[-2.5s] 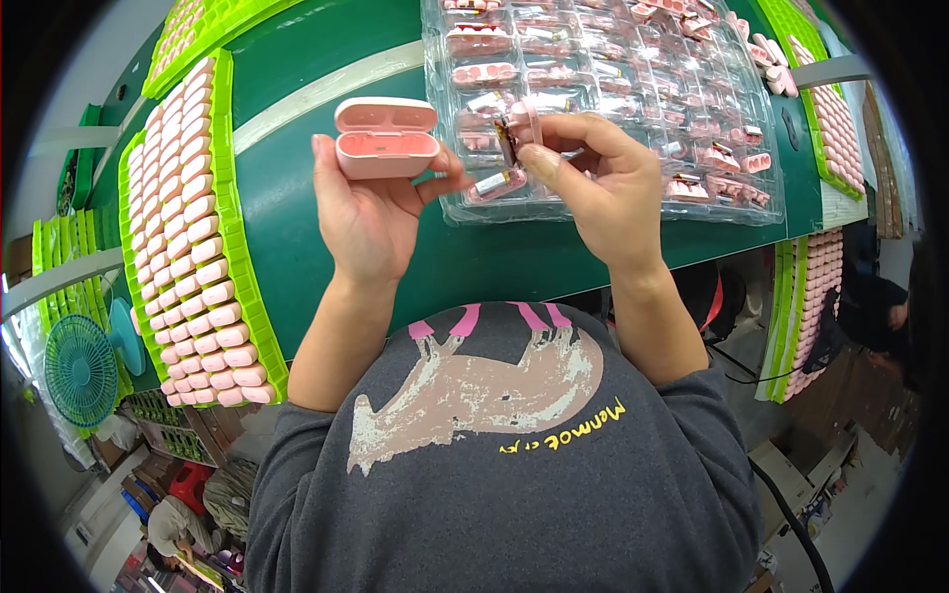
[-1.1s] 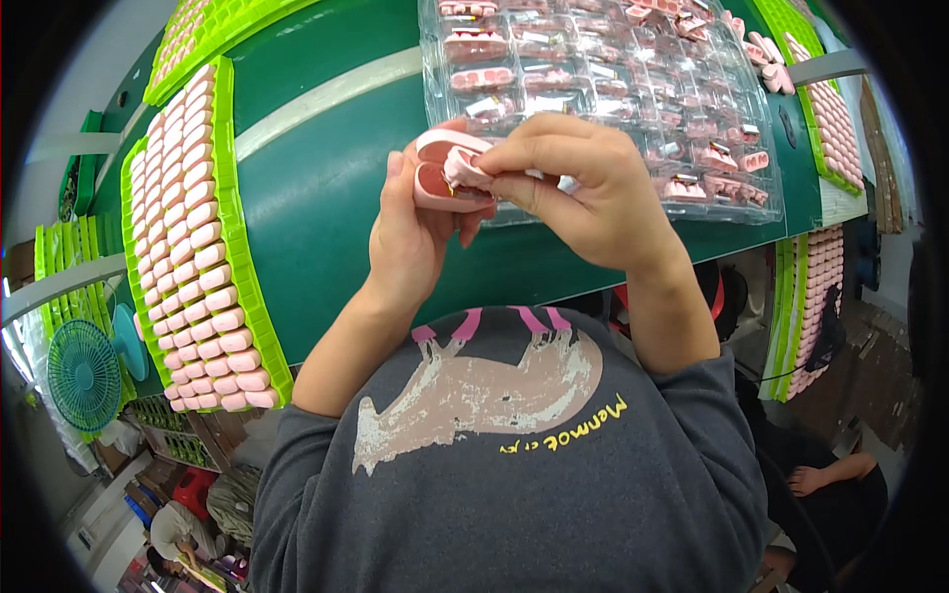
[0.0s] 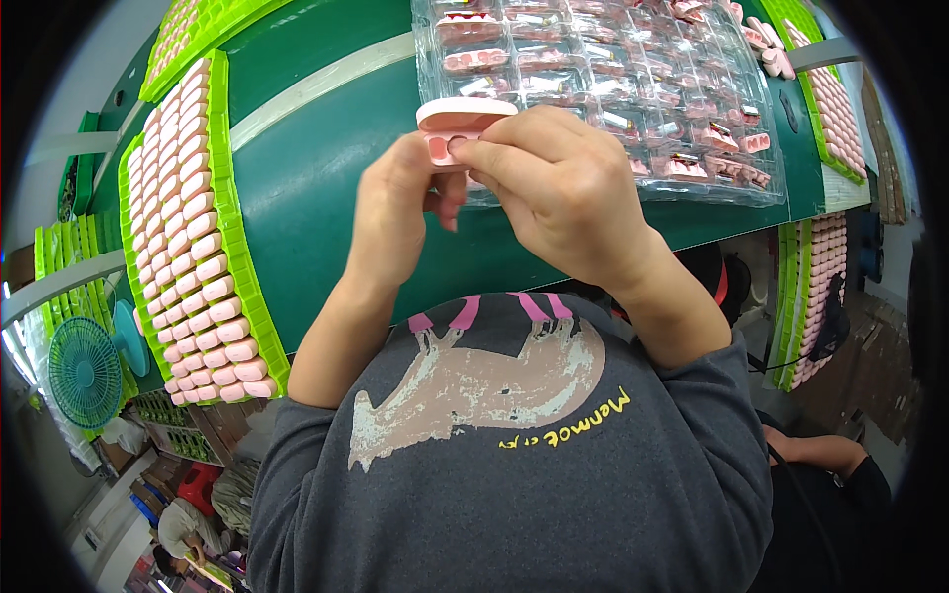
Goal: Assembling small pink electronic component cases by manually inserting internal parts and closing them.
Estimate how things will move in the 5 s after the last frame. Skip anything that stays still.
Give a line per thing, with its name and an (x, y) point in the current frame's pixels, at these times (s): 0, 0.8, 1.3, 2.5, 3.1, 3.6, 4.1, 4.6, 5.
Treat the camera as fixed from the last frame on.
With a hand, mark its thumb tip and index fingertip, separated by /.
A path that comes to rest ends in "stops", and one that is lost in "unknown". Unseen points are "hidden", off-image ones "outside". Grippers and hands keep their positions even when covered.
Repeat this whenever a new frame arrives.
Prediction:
pink earbud case: (463, 130) (479, 181) (480, 221) (357, 208) hidden hidden hidden hidden hidden
pink earbud case: hidden hidden hidden hidden hidden outside outside (467, 126) (448, 151)
left hand: (412, 133)/(468, 151) (459, 195)/(457, 153) (447, 218)/(456, 168) (345, 235)/(337, 178) (173, 365)/(166, 358) (162, 370)/(156, 356) (175, 304)/(167, 279) (356, 99)/(475, 122) (384, 111)/(481, 141)
right hand: (486, 175)/(470, 156) (500, 194)/(481, 144) (512, 211)/(486, 172) (476, 190)/(439, 73) (462, 139)/(442, 57) outside outside (512, 120)/(498, 109) (491, 131)/(480, 103)

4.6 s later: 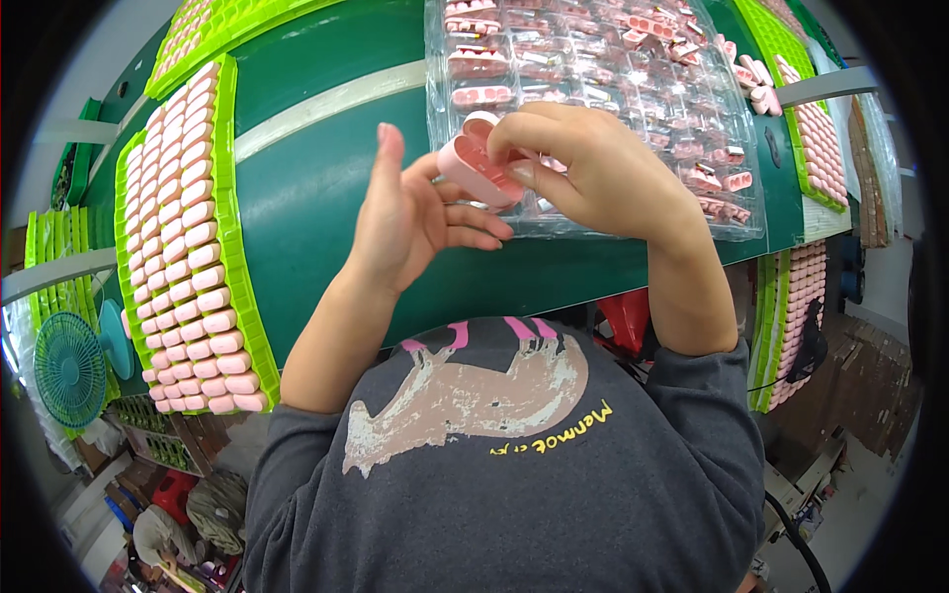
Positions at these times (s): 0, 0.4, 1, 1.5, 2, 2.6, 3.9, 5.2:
pink earbud case: (477, 163) (454, 183) (418, 174) (424, 175) (447, 161) (421, 168) (434, 178) (461, 153)
pink insert with battery: (737, 181) (737, 181) (737, 181) (741, 180) (572, 192) (489, 170) (449, 182) (468, 175)
left hand: (376, 127)/(483, 159) (399, 140)/(487, 177) (397, 136)/(476, 157) (410, 135)/(488, 157) (387, 132)/(491, 141) (344, 153)/(439, 131) (382, 153)/(454, 132) (438, 163)/(459, 168)
right hand: (520, 161)/(509, 151) (500, 170)/(493, 143) (761, 179)/(760, 169) (739, 182)/(739, 175) (583, 204)/(586, 195) (490, 190)/(497, 172) (480, 201)/(465, 188) (498, 209)/(495, 188)

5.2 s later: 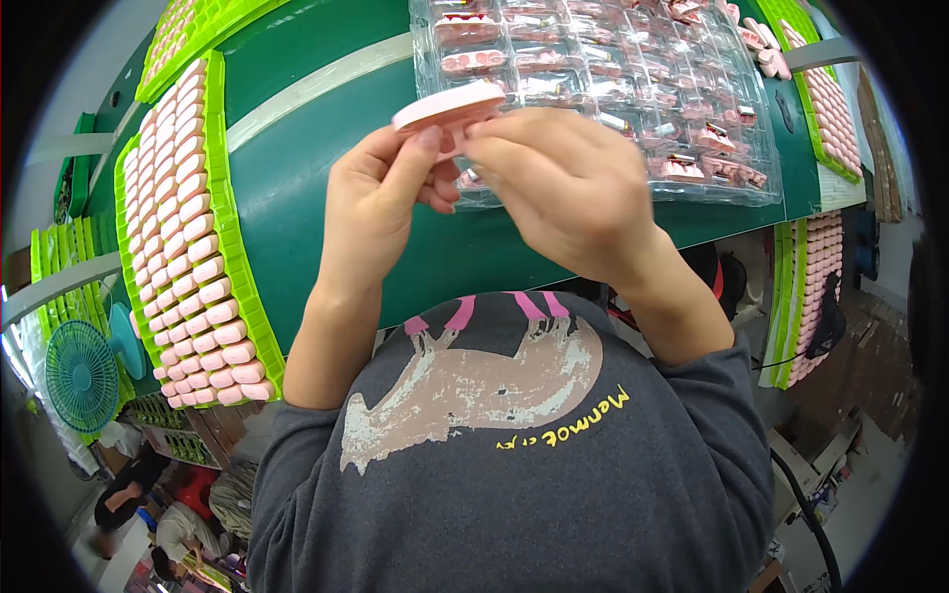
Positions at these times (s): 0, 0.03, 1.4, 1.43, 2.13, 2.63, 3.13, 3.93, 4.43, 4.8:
pink earbud case: (448, 119) (442, 121) (462, 162) (460, 156) (437, 141) (449, 169) (443, 140) (431, 239) (155, 354) hidden
pink insert with battery: (452, 138) (456, 134) (451, 175) (451, 169) hidden hidden hidden hidden hidden hidden
left hand: (423, 130)/(449, 135) (421, 131)/(446, 133) (455, 202)/(437, 150) (456, 202)/(437, 149) (460, 166)/(444, 136) (475, 187)/(452, 172) (438, 155)/(436, 143) (412, 251)/(424, 191) (152, 353)/(148, 344) (160, 358)/(155, 338)
right hand: (489, 173)/(483, 149) (500, 161)/(498, 132) (488, 171)/(465, 165) (488, 165)/(462, 171) (457, 181)/(447, 135) (453, 175)/(454, 149) (474, 177)/(483, 113) (455, 248)/(389, 145) (462, 215)/(420, 133) (494, 190)/(462, 126)

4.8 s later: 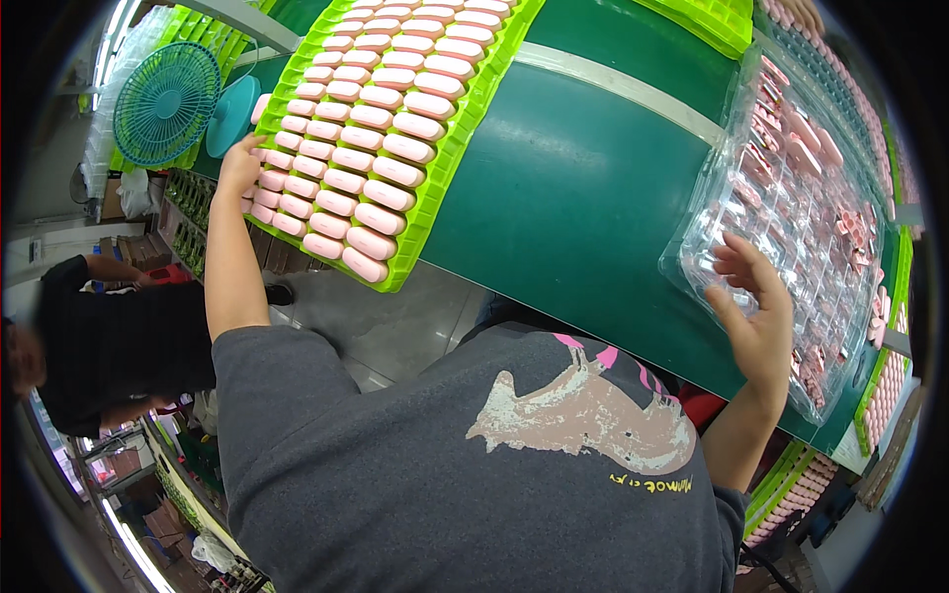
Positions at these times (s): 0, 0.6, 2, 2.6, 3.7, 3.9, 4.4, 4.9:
pink earbud case: hidden (789, 148) (646, 225) (612, 191) (651, 177) (640, 175) (638, 168) (644, 211)
pink insert with battery: hidden hidden (820, 357) (820, 357) (766, 289) (727, 255) (752, 255) (729, 241)
left hand: (250, 156)/(259, 136) (660, 185)/(676, 180) (695, 184)/(714, 258) (684, 170)/(709, 227) (695, 152)/(742, 205) (675, 146)/(732, 193) (664, 142)/(719, 186) (694, 175)/(725, 204)
right hand: (713, 289)/(727, 233) (833, 210)/(837, 204) (763, 269)/(769, 240) (830, 343)/(831, 335) (785, 299)/(771, 286) (743, 262)/(731, 255) (751, 269)/(755, 254) (741, 266)/(744, 250)

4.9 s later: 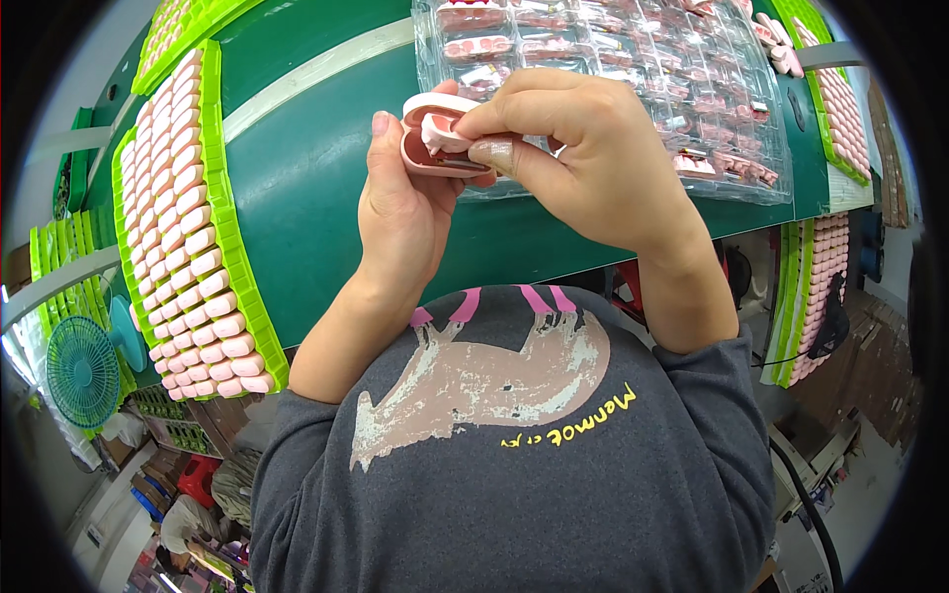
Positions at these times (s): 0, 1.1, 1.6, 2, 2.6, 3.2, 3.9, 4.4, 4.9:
pink earbud case: (436, 139) (470, 124) (485, 150) (486, 173) (504, 197) (430, 147) (395, 68) (428, 68) (439, 91)
pink insert with battery: (443, 136) hidden hidden hidden hidden (428, 158) (397, 72) (430, 73) (440, 86)
left hand: (362, 111)/(449, 86) (393, 115)/(452, 133) (457, 176)/(462, 131) (465, 190)/(468, 145) (471, 204)/(485, 163) (412, 177)/(410, 137) (374, 82)/(382, 74) (423, 108)/(398, 64) (420, 98)/(424, 101)
right hand: (485, 144)/(468, 127) (492, 173)/(477, 152) (498, 173)/(479, 122) (503, 182)/(477, 136) (524, 205)/(498, 167) (470, 130)/(436, 129) outside/(434, 36) outside/(467, 38) (533, 23)/(459, 75)

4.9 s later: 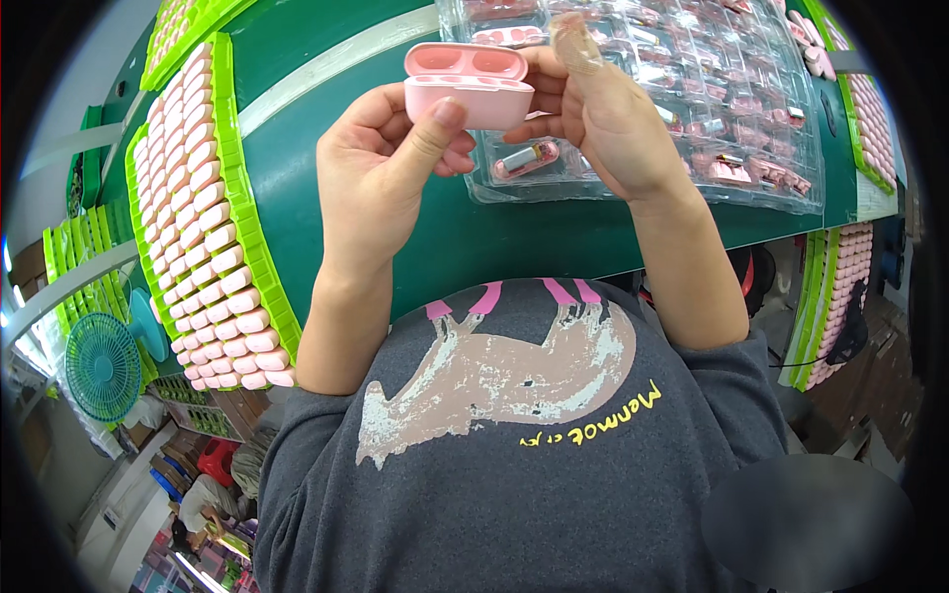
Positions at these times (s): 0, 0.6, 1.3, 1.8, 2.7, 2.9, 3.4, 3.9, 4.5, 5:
pink earbud case: (467, 89) (450, 107) (164, 315) hidden hidden hidden hidden hidden hidden hidden
pink earbud case: outside outside outside outside outside (500, 149) (469, 165) (466, 170) (446, 166) (459, 152)
left hand: (448, 99)/(451, 99) (448, 118)/(442, 93) (162, 313)/(158, 308) (163, 318)/(157, 301) (354, 139)/(421, 123) (349, 101)/(507, 136) (401, 111)/(506, 170) (398, 122)/(494, 171) (390, 121)/(488, 125) (408, 109)/(510, 115)
right hand: (570, 18)/(488, 68) (494, 105)/(477, 53) (512, 153)/(480, 59) outside outside (561, 134)/(522, 135) (544, 129)/(497, 117) (482, 157)/(491, 131) (556, 143)/(554, 131) (763, 164)/(764, 154)

